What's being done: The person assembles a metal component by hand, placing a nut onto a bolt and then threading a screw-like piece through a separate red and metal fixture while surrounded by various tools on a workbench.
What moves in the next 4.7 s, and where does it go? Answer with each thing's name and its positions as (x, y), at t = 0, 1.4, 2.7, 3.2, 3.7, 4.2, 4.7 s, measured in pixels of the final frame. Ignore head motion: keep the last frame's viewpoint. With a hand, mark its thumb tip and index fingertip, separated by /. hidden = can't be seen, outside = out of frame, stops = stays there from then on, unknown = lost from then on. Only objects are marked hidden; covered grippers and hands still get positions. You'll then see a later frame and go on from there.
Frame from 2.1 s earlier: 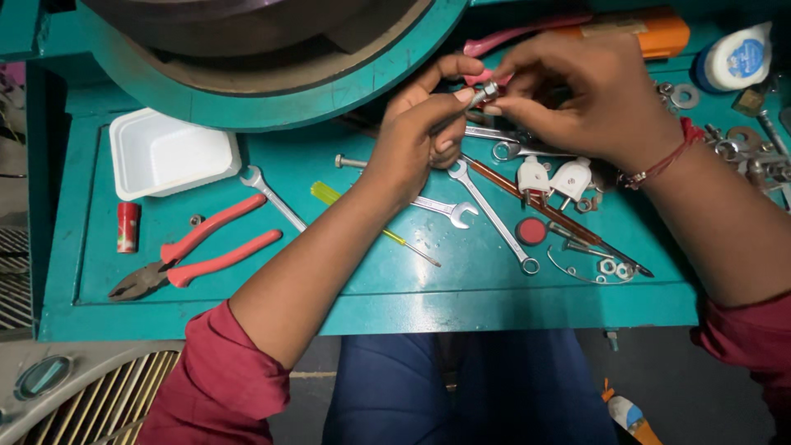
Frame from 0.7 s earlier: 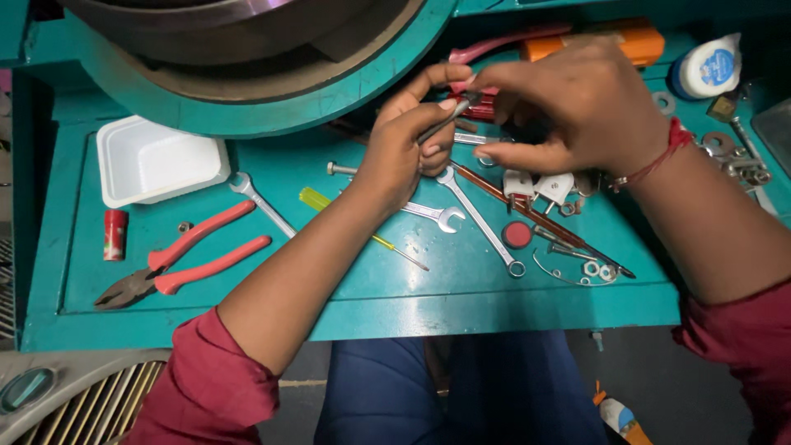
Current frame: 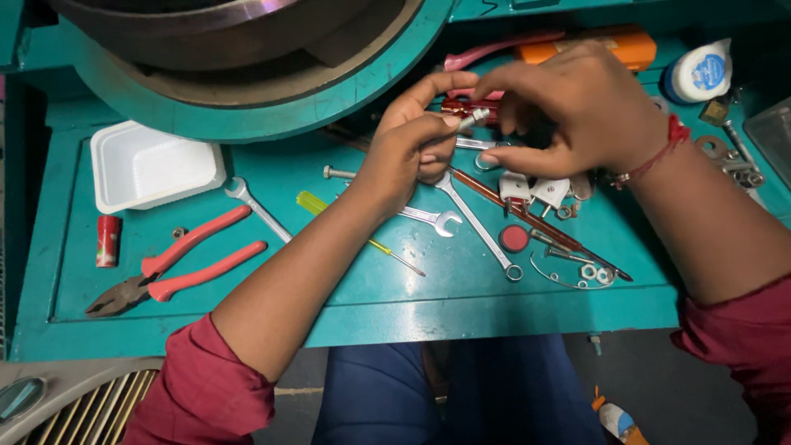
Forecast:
small silver hex nut: (478, 116) (473, 116) (468, 120) (473, 126) (469, 129) (466, 131) (462, 124)
right hand: (488, 161)/(486, 102) (475, 154)/(483, 108) (485, 155)/(482, 115) (481, 155)/(481, 114) (493, 153)/(484, 109) (481, 137)/(471, 114) (465, 132)/(463, 119)

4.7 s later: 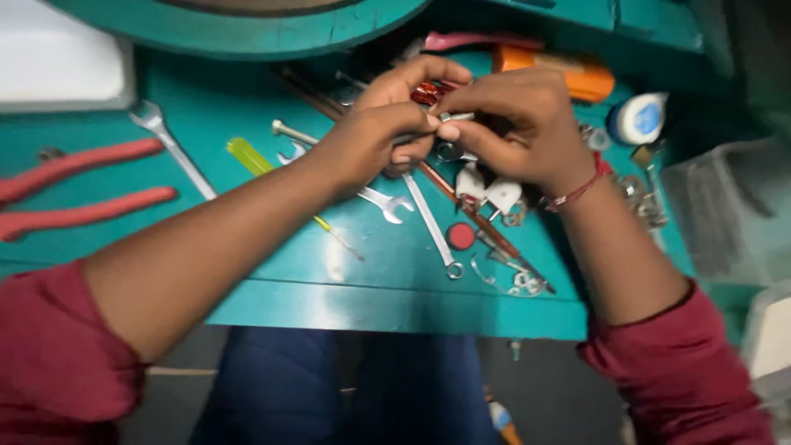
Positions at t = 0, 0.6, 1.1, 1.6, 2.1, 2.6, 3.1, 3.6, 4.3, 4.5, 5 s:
long silver threaded bolt: (452, 117) (449, 133) (441, 120) (418, 124) (442, 111) (474, 88) (453, 80) (451, 79) (440, 74) (449, 76) (453, 82)
small silver hex nut: (444, 119) (440, 135) (445, 119) (446, 113) hidden hidden hidden (477, 80) (458, 74) (463, 74) (465, 81)
left hand: (430, 124)/(464, 80) (425, 133)/(453, 84) (428, 119)/(420, 92) (399, 109)/(410, 87) (426, 106)/(417, 79) (432, 100)/(417, 79) (416, 73)/(434, 72) (413, 73)/(426, 66) (399, 60)/(409, 71) (393, 56)/(409, 67) (402, 63)/(407, 76)
right hand: (446, 128)/(445, 114) (453, 143)/(446, 115) (447, 112)/(442, 94) (453, 120)/(444, 96) (466, 96)/(463, 81) (463, 99)/(471, 85) (491, 61)/(501, 82) (482, 75)/(493, 86) (451, 98)/(470, 80) (462, 90)/(476, 61) (460, 95)/(474, 82)

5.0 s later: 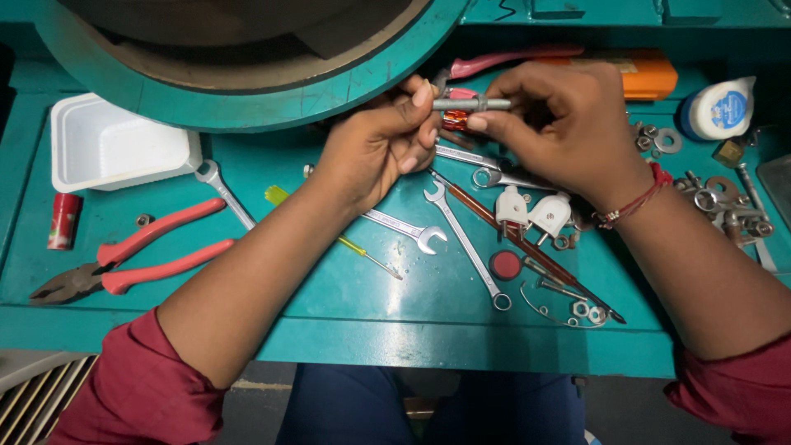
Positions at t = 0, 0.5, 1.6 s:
right hand: (476, 117)/(490, 103) (487, 102)/(488, 108) (488, 105)/(487, 115)

